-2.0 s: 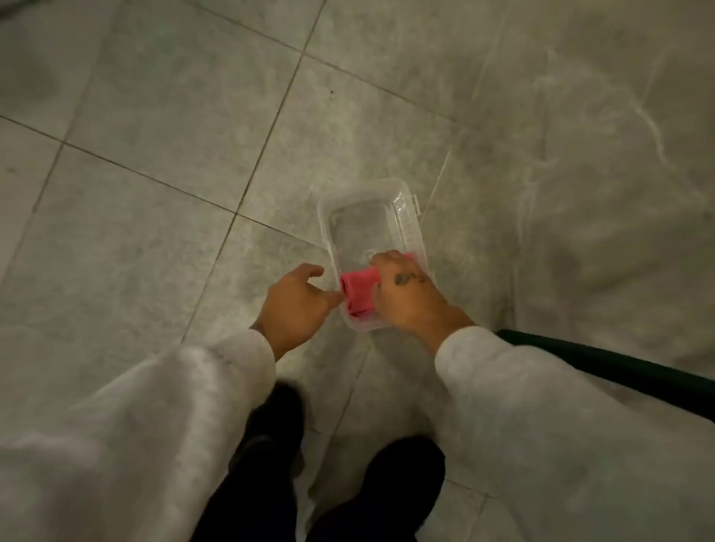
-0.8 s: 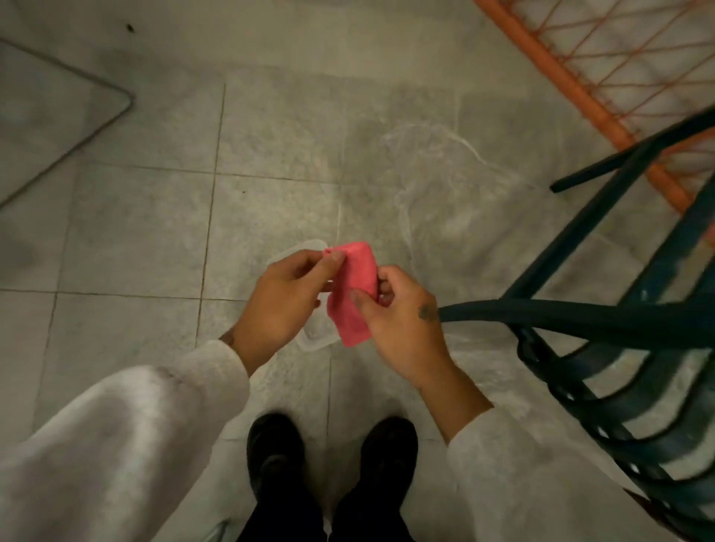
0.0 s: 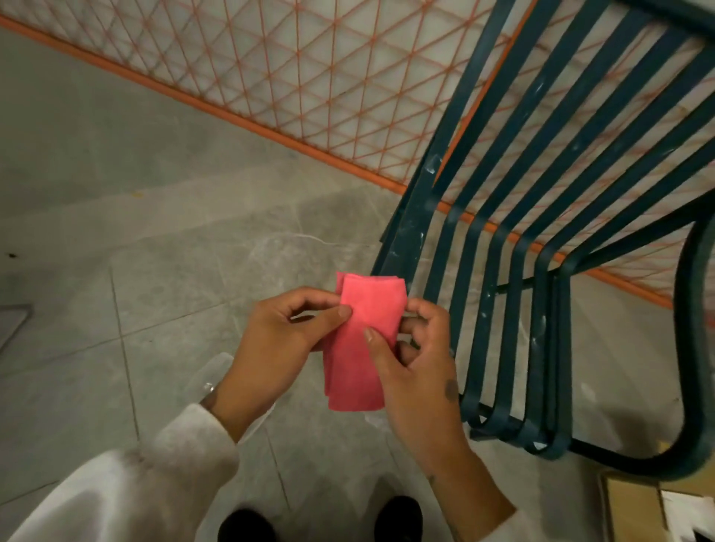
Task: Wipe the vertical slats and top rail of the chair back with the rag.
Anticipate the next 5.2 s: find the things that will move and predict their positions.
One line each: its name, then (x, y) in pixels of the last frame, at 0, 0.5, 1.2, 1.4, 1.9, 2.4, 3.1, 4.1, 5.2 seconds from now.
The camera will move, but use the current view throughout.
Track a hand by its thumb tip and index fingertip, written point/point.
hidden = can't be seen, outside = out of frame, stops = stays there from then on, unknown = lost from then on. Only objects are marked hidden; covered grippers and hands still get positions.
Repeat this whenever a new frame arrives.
pink rag: (363, 341) (446, 315) (389, 266) (398, 245) (396, 261) (383, 292) (403, 325) (401, 313) (408, 242)
left hand: (346, 312)/(346, 307) (398, 285)/(394, 277) (392, 313)/(385, 296) (391, 314)/(384, 296) (365, 307)/(382, 291) (362, 317)/(373, 306) (365, 317)/(376, 298) (369, 315)/(378, 299) (388, 240)/(401, 265)
right hand: (366, 327)/(395, 300) (434, 312)/(444, 274) (400, 303)/(389, 261) (406, 268)/(397, 231) (400, 288)/(397, 249) (398, 317)/(386, 285) (413, 299)/(422, 275) (404, 286)/(408, 267) (420, 274)/(402, 233)

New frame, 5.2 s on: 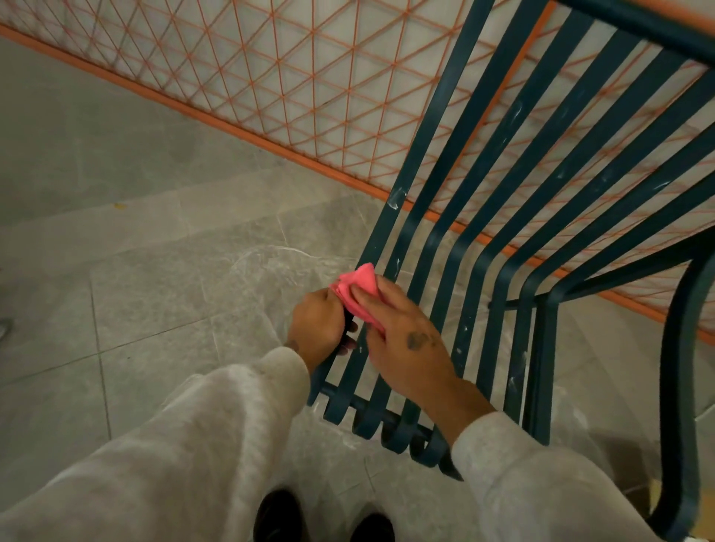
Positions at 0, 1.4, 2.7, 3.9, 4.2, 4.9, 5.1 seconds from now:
pink rag: (357, 293) (359, 270) (401, 172) (391, 207) (438, 176) (424, 208) (414, 228)
left hand: (338, 287)/(353, 315) (328, 286)/(343, 311) (364, 228)/(370, 273) (364, 233)/(367, 258) (363, 234)/(364, 263) (363, 238)/(360, 253) (365, 238)/(359, 247)
right hand: (370, 327)/(351, 284) (375, 294)/(357, 260) (431, 206)/(405, 153) (415, 225)/(389, 195) (439, 162)/(444, 140) (421, 195)/(414, 183) (410, 216)/(403, 207)

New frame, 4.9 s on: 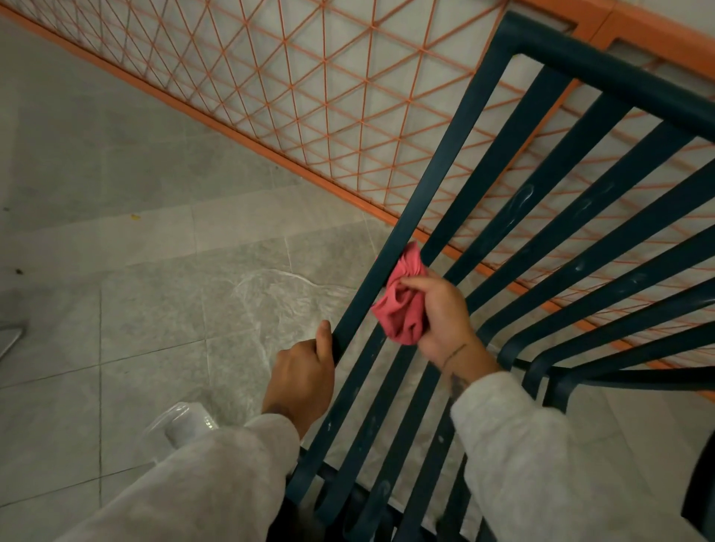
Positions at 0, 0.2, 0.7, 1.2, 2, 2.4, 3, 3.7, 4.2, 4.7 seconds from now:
pink rag: (402, 300) (387, 322) (423, 276) (403, 222) (568, 52) outside outside outside (684, 324) outside
left hand: (327, 329)/(329, 337) (329, 330)/(329, 329) (334, 350)/(325, 322) (376, 276)/(379, 296) (476, 128)/(494, 47) (613, 126)/(684, 54) (672, 158)/outside outside outside outside
right hand: (400, 285)/(395, 268) (385, 308)/(380, 294) (422, 263)/(421, 232) (443, 271)/(410, 214) (583, 130)/(586, 28) outside outside outside (677, 322)/(687, 298) outside

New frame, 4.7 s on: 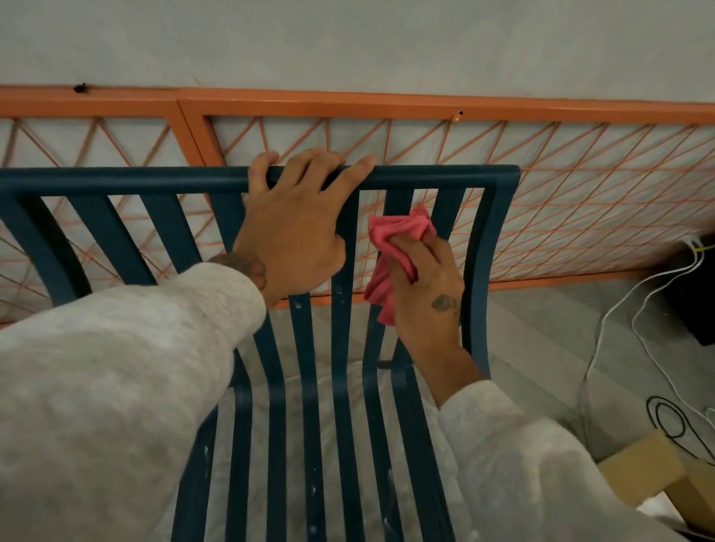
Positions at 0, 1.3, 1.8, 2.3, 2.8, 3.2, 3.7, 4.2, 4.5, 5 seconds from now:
pink rag: (395, 254) (397, 242) (377, 323) (381, 307) (460, 196) (402, 160) (141, 158) (76, 175) (316, 194) (83, 198)
left hand: (333, 236)/(363, 157) (335, 238)/(365, 152) (336, 240)/(364, 156) (339, 237)/(366, 154) (345, 238)/(367, 153) (328, 225)/(346, 129) (19, 201)/(19, 163) (7, 207)/(16, 183) stops
right hand: (398, 255)/(397, 233) (404, 245)/(392, 224) (393, 314)/(378, 296) (393, 306)/(382, 286) (482, 174)/(486, 127) (393, 158)/(395, 147) (159, 146)/(179, 163) (77, 175)/(76, 163) (299, 150)/(312, 172) (76, 182)/(44, 144)

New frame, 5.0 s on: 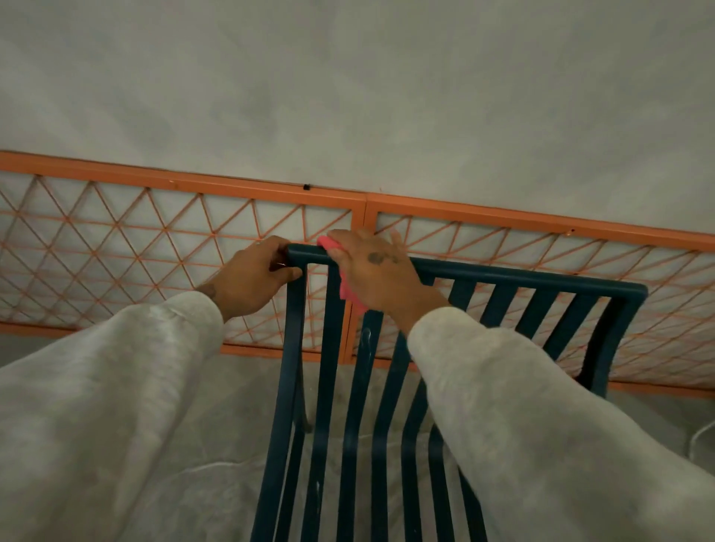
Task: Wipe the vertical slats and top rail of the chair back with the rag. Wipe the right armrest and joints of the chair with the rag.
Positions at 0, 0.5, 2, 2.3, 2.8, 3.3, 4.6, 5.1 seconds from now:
pink rag: (341, 268) (547, 296) (577, 442) (579, 448) outside outside outside outside
left hand: (296, 269)/(296, 252) (297, 273)/(290, 257) (572, 307)/(576, 272) (580, 322)/(582, 280) outside outside outside outside
right hand: (343, 259)/(327, 233) (545, 265)/(531, 259) (585, 412)/(591, 422) (586, 423)/(590, 426) outside outside outside outside

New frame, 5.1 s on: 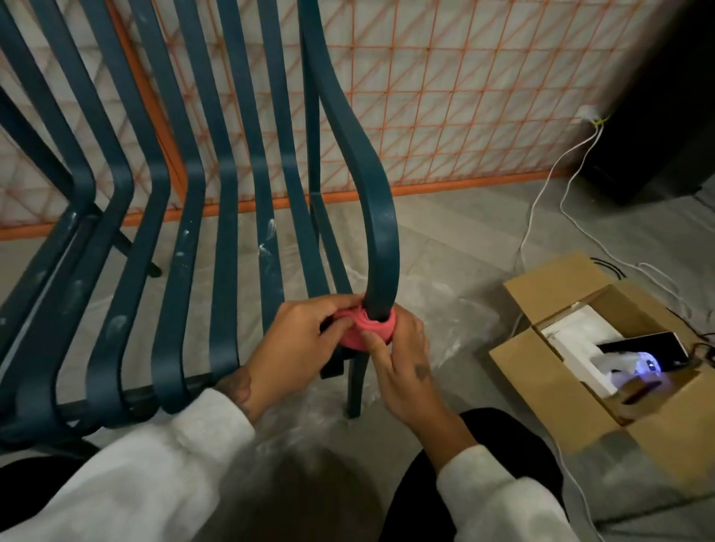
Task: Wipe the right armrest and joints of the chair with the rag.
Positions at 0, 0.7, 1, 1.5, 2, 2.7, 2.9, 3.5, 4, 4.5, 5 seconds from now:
pink rag: (364, 327) (373, 297) (364, 326) (360, 189) (366, 322) (377, 247) (376, 305) (364, 352) (362, 360) (360, 360) (354, 383)
left hand: (353, 318)/(364, 285) (356, 292)/(365, 259) (353, 317)/(364, 290) (343, 176)/(345, 177) (353, 318)/(361, 301) (355, 236)/(357, 215) (358, 312)/(360, 274) (378, 333)/(374, 300) (376, 329)/(373, 308) (377, 327)/(368, 303) (373, 324)/(369, 297)
right hand: (370, 327)/(373, 302) (377, 285)/(379, 256) (374, 320)/(374, 299) (368, 131)/(366, 169) (370, 319)/(378, 287) (370, 239)/(378, 207) (373, 315)/(380, 267) (351, 358)/(369, 328) (354, 358)/(365, 337) (351, 361)/(364, 344) (336, 377)/(360, 362)

